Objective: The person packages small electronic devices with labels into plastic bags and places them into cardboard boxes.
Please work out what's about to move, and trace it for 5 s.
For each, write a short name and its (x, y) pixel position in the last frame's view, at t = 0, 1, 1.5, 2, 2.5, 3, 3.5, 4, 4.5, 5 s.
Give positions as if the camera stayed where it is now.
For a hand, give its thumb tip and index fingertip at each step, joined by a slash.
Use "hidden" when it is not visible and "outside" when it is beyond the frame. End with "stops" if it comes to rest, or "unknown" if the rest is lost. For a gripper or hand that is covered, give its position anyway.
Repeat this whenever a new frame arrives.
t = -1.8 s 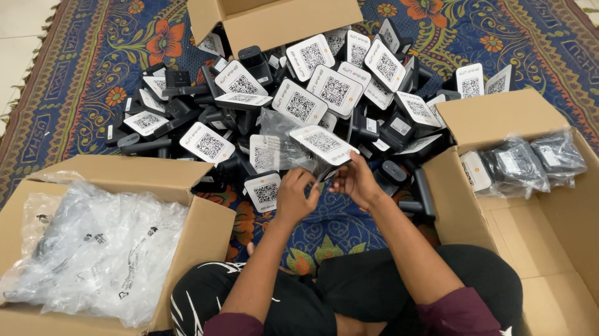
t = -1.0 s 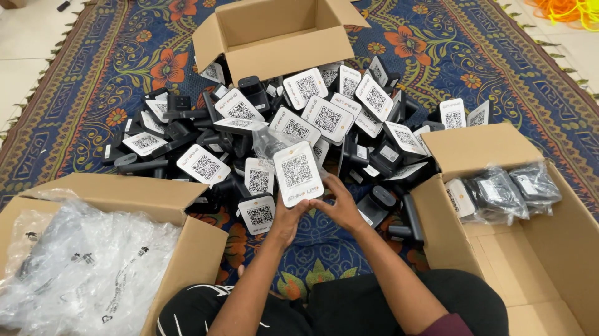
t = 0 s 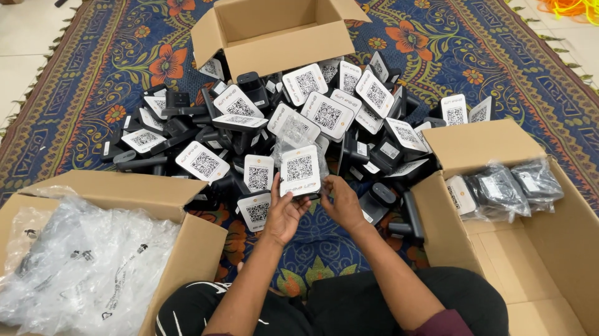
black device with white QR code panel: (300, 172) (300, 169) (300, 165) (292, 165) (310, 161) (318, 169) (315, 172) (308, 179) (316, 174) (315, 170)
clear plastic bag: (299, 149) (301, 151) (302, 150) (294, 145) (298, 143) (296, 157) (295, 164) (290, 173) (298, 167) (301, 165)
left hand: (291, 193)/(278, 175) (295, 195)/(286, 173) (289, 194)/(289, 174) (294, 195)/(282, 174) (305, 197)/(291, 173) (311, 196)/(296, 190) (275, 182)/(291, 171) (294, 192)/(299, 188) (292, 190)/(296, 185) (303, 200)/(304, 194)
right hand: (323, 194)/(326, 180) (325, 190)/(328, 182) (329, 185)/(329, 182) (308, 205)/(309, 204) (326, 184)/(323, 175) (343, 179)/(337, 171) (334, 183)/(325, 176) (327, 186)/(320, 185) (334, 185)/(326, 178) (329, 185)/(324, 176)

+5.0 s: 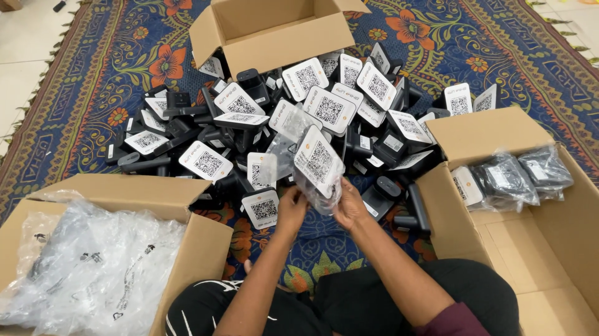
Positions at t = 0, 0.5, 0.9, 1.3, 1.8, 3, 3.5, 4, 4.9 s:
black device with white QR code panel: (317, 164) (296, 171) (292, 173) (284, 169) (290, 171) (286, 166) (280, 170) (281, 171) (326, 178)
clear plastic bag: (302, 161) (285, 164) (283, 172) (282, 169) (288, 171) (294, 173) (286, 173) (288, 180) (323, 178)
left hand: (306, 195)/(306, 189) (313, 190)/(294, 176) (282, 184)/(280, 174) (288, 190)/(293, 178) (299, 199)/(309, 181) (284, 179)/(283, 168) (271, 179)/(282, 174) (266, 176)/(282, 169) (310, 190)/(292, 166)
right hand: (332, 179)/(326, 171) (319, 187)/(319, 174) (313, 195)/(315, 181) (308, 199)/(314, 183) (305, 203)/(312, 176) (304, 198)/(315, 172) (298, 204)/(298, 195) (324, 181)/(332, 154) (330, 182)/(332, 167)

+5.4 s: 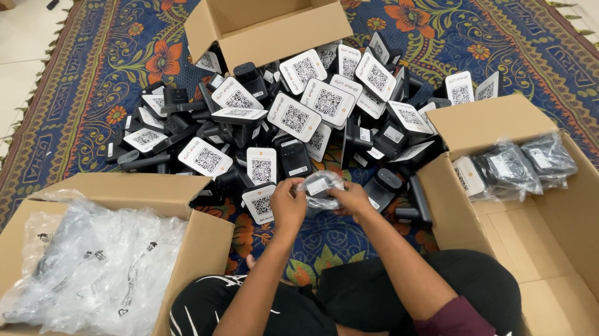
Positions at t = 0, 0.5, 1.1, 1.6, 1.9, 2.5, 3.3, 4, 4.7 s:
clear plastic bag: (320, 189) (319, 188) (322, 177) (326, 174) (326, 177) (319, 189) (311, 193) stops
left hand: (303, 186)/(302, 182) (291, 174)/(293, 166) (308, 164)/(302, 151) (311, 174)/(306, 172) (319, 185)/(315, 174) (296, 170)/(297, 168) (288, 169)/(292, 167) (292, 171)/(298, 168) (295, 176)/(301, 166)
right hand: (329, 190)/(332, 188) (345, 179)/(350, 180) (352, 156)/(355, 162) (353, 154)/(356, 159) (352, 157)/(355, 159) (335, 179)/(338, 184) (328, 198)/(329, 198) (324, 226)/(307, 190) (324, 187)/(317, 185)

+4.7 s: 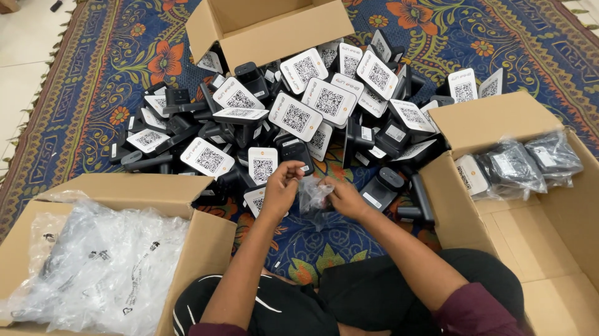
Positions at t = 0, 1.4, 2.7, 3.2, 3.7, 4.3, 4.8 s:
black device with white QR code panel: (314, 199) (315, 206) (316, 206) (319, 201) (319, 201) (327, 197) (322, 196)
clear plastic bag: (314, 198) (316, 196) (318, 195) (318, 197) (319, 197) (330, 194) (326, 195)
left hand: (297, 179)/(303, 169) (313, 206)/(304, 200) (314, 196)/(307, 193) (312, 187)/(316, 170) (303, 186)/(300, 180) (325, 191)/(327, 188) (309, 182)/(304, 167)
right hand: (327, 190)/(319, 188) (320, 202)/(316, 188) (337, 181)/(333, 175) (324, 185)/(325, 180) (329, 179)/(320, 176) (334, 203)/(331, 194) (324, 209)/(324, 180)

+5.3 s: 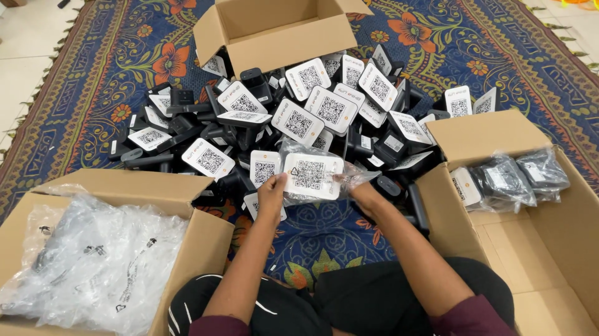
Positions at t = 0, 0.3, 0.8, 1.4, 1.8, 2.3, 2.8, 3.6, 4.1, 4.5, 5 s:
black device with white QR code panel: (313, 176) (326, 173) (335, 161) (336, 168) (330, 201) (324, 204) (326, 201) (329, 198) (332, 196) (326, 200) (326, 199)
clear plastic bag: (320, 174) (290, 170) (272, 153) (269, 166) (268, 157) (278, 152) (281, 154) (294, 146) (306, 144) stops
left hand: (284, 175)/(289, 177) (255, 171)/(260, 172) (271, 172)/(279, 160) (254, 168)/(262, 153) (260, 165)/(266, 151) (283, 171)/(282, 160) (284, 174)/(289, 162) (307, 192)/(298, 160) (305, 185)/(288, 166) (298, 178)/(295, 178) (299, 182)/(297, 181)
right hand: (332, 178)/(331, 165) (354, 162)/(344, 158) (359, 158)/(347, 156) (362, 162)/(352, 157) (333, 177)/(332, 169) (324, 195)/(334, 159) (331, 194)/(337, 173) (340, 173)/(331, 164) (344, 168)/(336, 169) (332, 175)/(331, 167) (329, 176)/(332, 165)

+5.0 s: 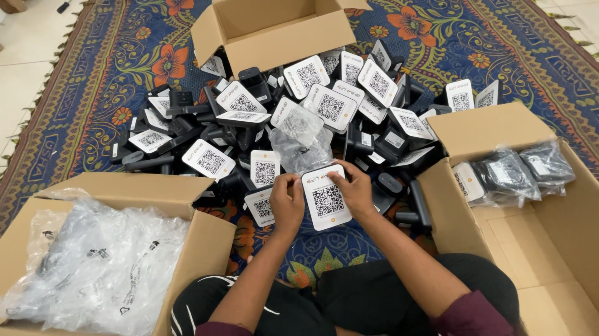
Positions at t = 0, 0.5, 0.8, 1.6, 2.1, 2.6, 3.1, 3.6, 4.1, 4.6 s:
black device with white QR code panel: (327, 197) (327, 203) (332, 208) (323, 214) (320, 209) (304, 201) (318, 191) (319, 189) (322, 183) (326, 178)
clear plastic bag: (302, 144) (304, 148) (307, 154) (305, 159) (306, 157) (311, 150) (332, 136) (324, 140) (315, 146) (306, 147)
left hand: (298, 180)/(296, 180) (302, 188)/(298, 188) (313, 202)/(309, 199) (316, 206)/(306, 201) (309, 205)/(305, 202) (291, 194)/(289, 193) (298, 187)/(300, 182) (297, 187)/(294, 185) (306, 195)/(302, 192) (322, 207)/(314, 191)
right hand: (329, 174)/(331, 162) (329, 181)/(330, 169) (334, 188)/(341, 178) (327, 196)/(332, 188) (335, 190)/(337, 190) (323, 203)/(328, 189) (332, 193)/(328, 183) (333, 188)/(322, 182) (336, 186)/(326, 179) (340, 181)/(332, 176)

